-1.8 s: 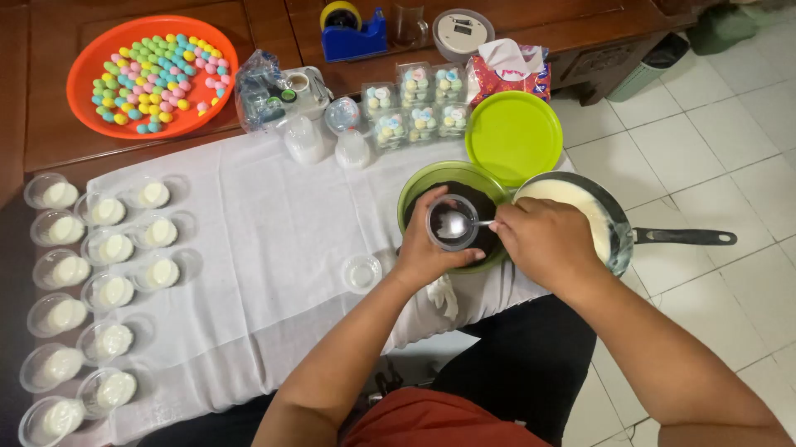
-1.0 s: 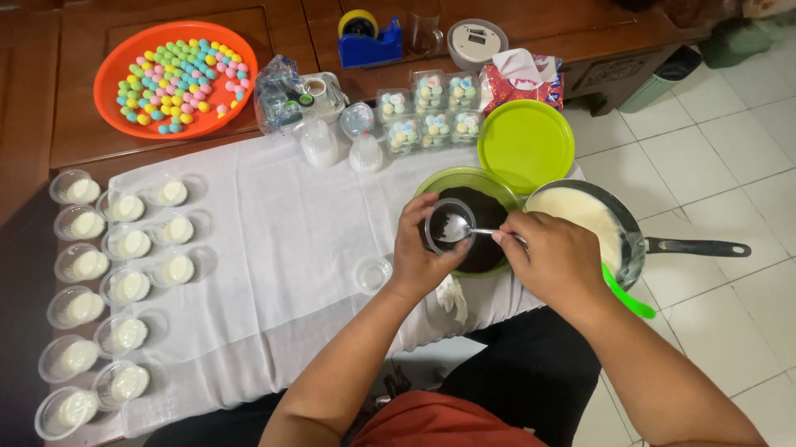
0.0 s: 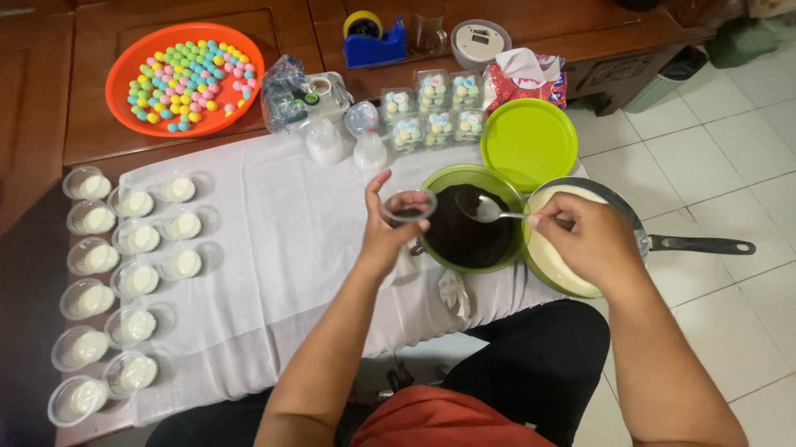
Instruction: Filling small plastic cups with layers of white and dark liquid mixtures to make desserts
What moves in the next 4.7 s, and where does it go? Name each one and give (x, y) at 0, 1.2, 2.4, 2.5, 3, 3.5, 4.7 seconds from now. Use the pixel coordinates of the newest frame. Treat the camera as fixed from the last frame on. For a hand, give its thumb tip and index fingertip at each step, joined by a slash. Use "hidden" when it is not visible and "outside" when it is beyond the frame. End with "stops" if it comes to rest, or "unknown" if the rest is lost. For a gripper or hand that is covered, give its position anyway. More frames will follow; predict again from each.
metal spoon: (510, 215) (494, 240) stops
green plastic ladle: hidden (633, 271) (669, 247) (659, 246) (637, 231) (654, 235) (581, 273)
small clear plastic cup: (408, 207) (472, 220) (594, 227) (599, 226) (592, 217) (594, 206) (378, 215)
left hand: (427, 225)/(385, 173) (468, 254)/(467, 198) (596, 254)/(590, 207) (603, 254)/(594, 206) (597, 249)/(587, 199) (594, 243)/(588, 187) (399, 236)/(370, 190)
right hand: (542, 228)/(542, 225) (666, 292)/(654, 282) (703, 286)/(701, 276) (691, 278)/(692, 268) (684, 273)/(677, 269) (679, 277)/(681, 266) (556, 262)/(558, 250)

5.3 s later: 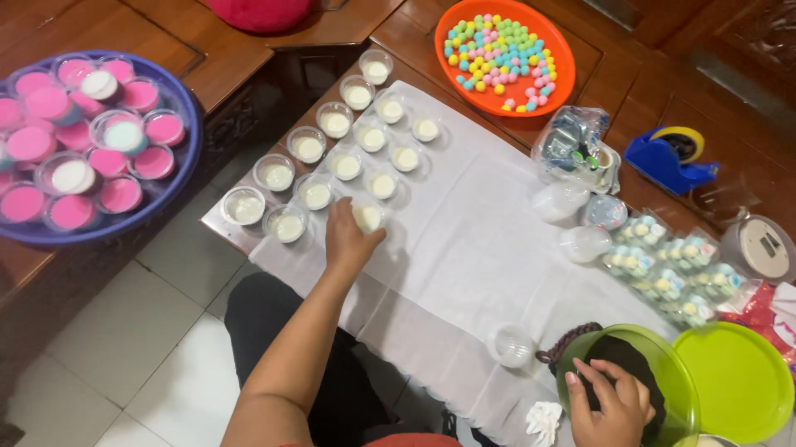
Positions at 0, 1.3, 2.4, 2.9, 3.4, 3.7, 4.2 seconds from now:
metal spoon: hidden (663, 391) outside outside outside outside outside
small clear plastic cup: (511, 346) (519, 341) (674, 408) (687, 416) (693, 412) (697, 406) (688, 406)
left hand: (381, 233)/(350, 200) (498, 358)/(523, 325) outside/(689, 397) (667, 445)/(713, 380) (679, 433)/(704, 384) (684, 439)/(712, 360) (683, 430)/(697, 363)
right hand: (570, 381)/(578, 366) (672, 410)/(669, 402) outside outside outside outside outside

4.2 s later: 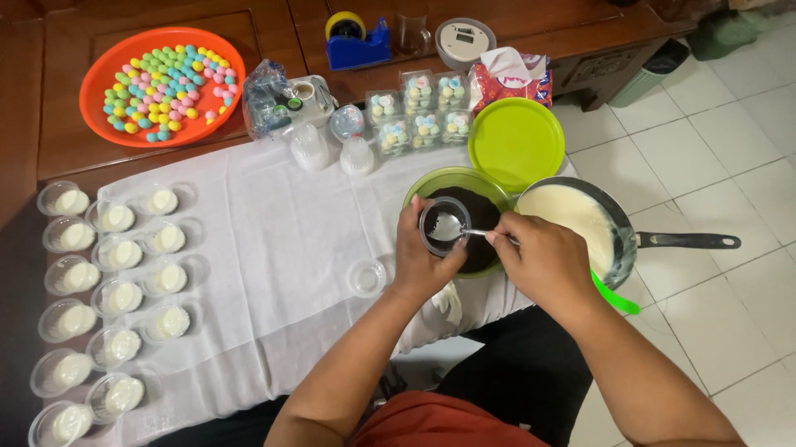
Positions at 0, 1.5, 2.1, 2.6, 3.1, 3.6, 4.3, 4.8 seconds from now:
metal spoon: (473, 232) (579, 217) (579, 217) (579, 217) (579, 217) (579, 217) (579, 217) hidden
green plastic ladle: (607, 293) (628, 247) (597, 272) (647, 256) (655, 238) (652, 232) (649, 243) (611, 267)
small clear plastic cup: (444, 225) (422, 243) (455, 238) (531, 216) (570, 231) (567, 230) (573, 228) (543, 225)
left hand: (462, 239)/(416, 197) (453, 266)/(438, 207) (482, 267)/(472, 209) (553, 241)/(548, 190) (595, 256)/(586, 207) (591, 255)/(581, 207) (601, 251)/(583, 199) (556, 251)/(550, 194)
right hand: (497, 240)/(503, 240) (653, 264)/(644, 252) (617, 287)/(611, 288) (668, 286)/(661, 279) (678, 269)/(674, 262) (681, 266)/(676, 260) (672, 274)/(665, 268) (624, 291)/(626, 288)

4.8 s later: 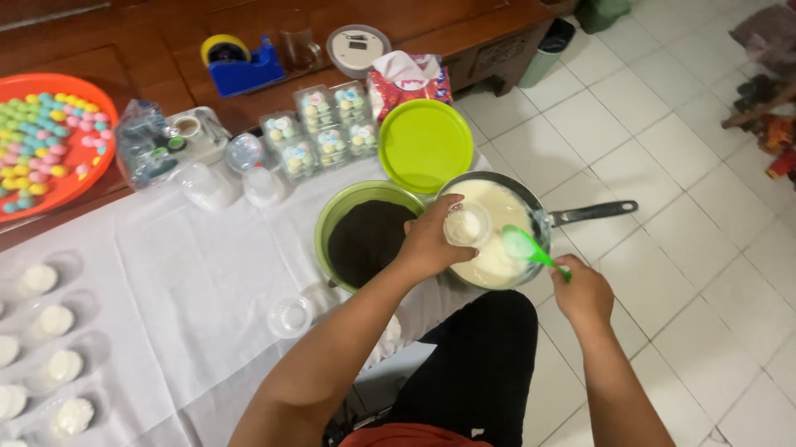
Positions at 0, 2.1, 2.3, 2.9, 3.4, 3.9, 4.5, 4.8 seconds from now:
metal spoon: hidden hidden (336, 266) (364, 284) (350, 279) (367, 269) (329, 310) (335, 325)
green plastic ladle: (536, 253) hidden (450, 384) stops
small clear plastic cup: (466, 226) (23, 253) (21, 260) stops
small clear plastic cup: (290, 318) (290, 318) (290, 318) (284, 331) (271, 343) (323, 273) (359, 286) (356, 292)
left hand: (476, 256)/(460, 199) outside (134, 271)/(98, 248) (279, 363)/(275, 314) (289, 362)/(270, 321) (340, 298)/(306, 254) (367, 315)/(351, 259) (370, 313)/(340, 271)

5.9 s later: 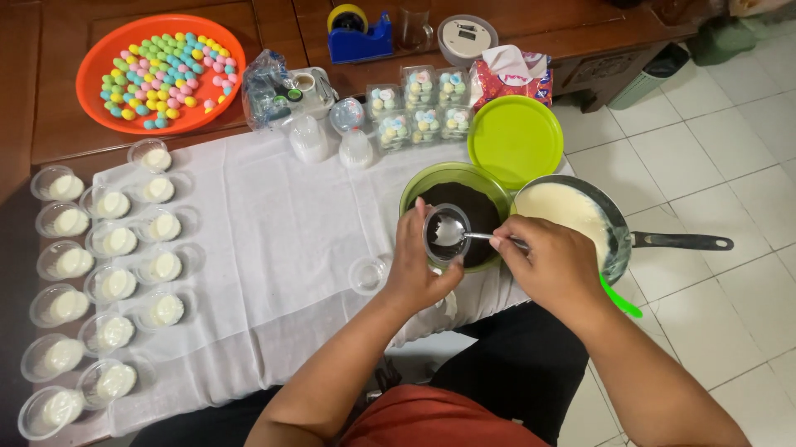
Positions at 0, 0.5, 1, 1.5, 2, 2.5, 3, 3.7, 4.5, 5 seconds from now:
metal spoon: (475, 236) (488, 221) (502, 217) (514, 230) stops
green plastic ladle: (614, 296) (614, 296) (614, 296) (618, 260) (636, 272) (642, 264) (689, 237) (669, 238) (605, 260) (579, 261)
small clear plastic cup: (446, 233) (424, 213) (425, 210) (473, 245) (498, 250) (546, 227) (590, 229) (593, 220) (551, 215) (456, 213)
left hand: (461, 254)/(421, 200) (445, 234)/(402, 175) (428, 226)/(415, 178) (474, 275)/(475, 215) (500, 281)/(497, 224) (548, 257)/(538, 205) (604, 254)/(587, 207) (598, 250)/(593, 195) (561, 246)/(545, 192) (467, 243)/(448, 190)
right hand: (500, 245)/(503, 241) (520, 233)/(516, 225) (520, 223)/(524, 224) (615, 289)/(612, 280) (621, 287)/(617, 288) (639, 296)/(639, 301) (684, 280)/(687, 276) (676, 281)/(680, 281) (622, 288)/(625, 286) (556, 240)/(558, 227)

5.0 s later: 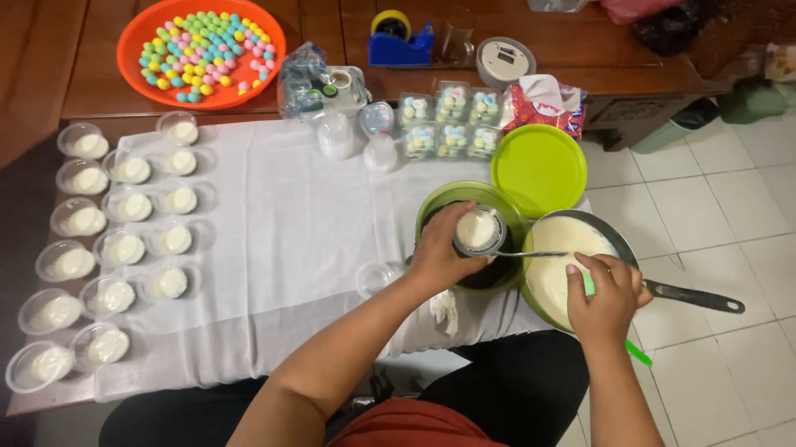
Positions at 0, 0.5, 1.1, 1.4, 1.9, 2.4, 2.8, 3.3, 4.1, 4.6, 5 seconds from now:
metal spoon: (522, 255) (494, 259) (485, 256) (488, 255) (495, 255) (498, 239) (483, 249) (502, 239) (486, 260) stops
green plastic ladle: (595, 296) (581, 306) stops
small clear plastic cup: (479, 231) (307, 245) (140, 343) (136, 338) (152, 332) stops
small clear plastic cup: (374, 281) (374, 281) (374, 281) (374, 281) (375, 286) (368, 286) (381, 269) (461, 238) (460, 255) (449, 256) (446, 248)
left hand: (484, 262)/(473, 206) (332, 263)/(295, 226) (174, 336)/(121, 345) (179, 328)/(113, 329) (366, 310)/(376, 264) (360, 309)/(363, 275) (391, 293)/(381, 246) (474, 268)/(460, 221) (474, 273)/(454, 227) (467, 267)/(435, 236) (464, 263)/(432, 224)
right hand: (572, 270)/(575, 258) (508, 272)/(512, 258) (498, 264)/(503, 249) (500, 264)/(506, 249) (513, 258)/(510, 253) (514, 246)/(511, 242) (499, 261)/(498, 259) (528, 247)/(527, 246) (510, 265)/(519, 267) (502, 266)/(510, 268) (511, 270)/(520, 272)

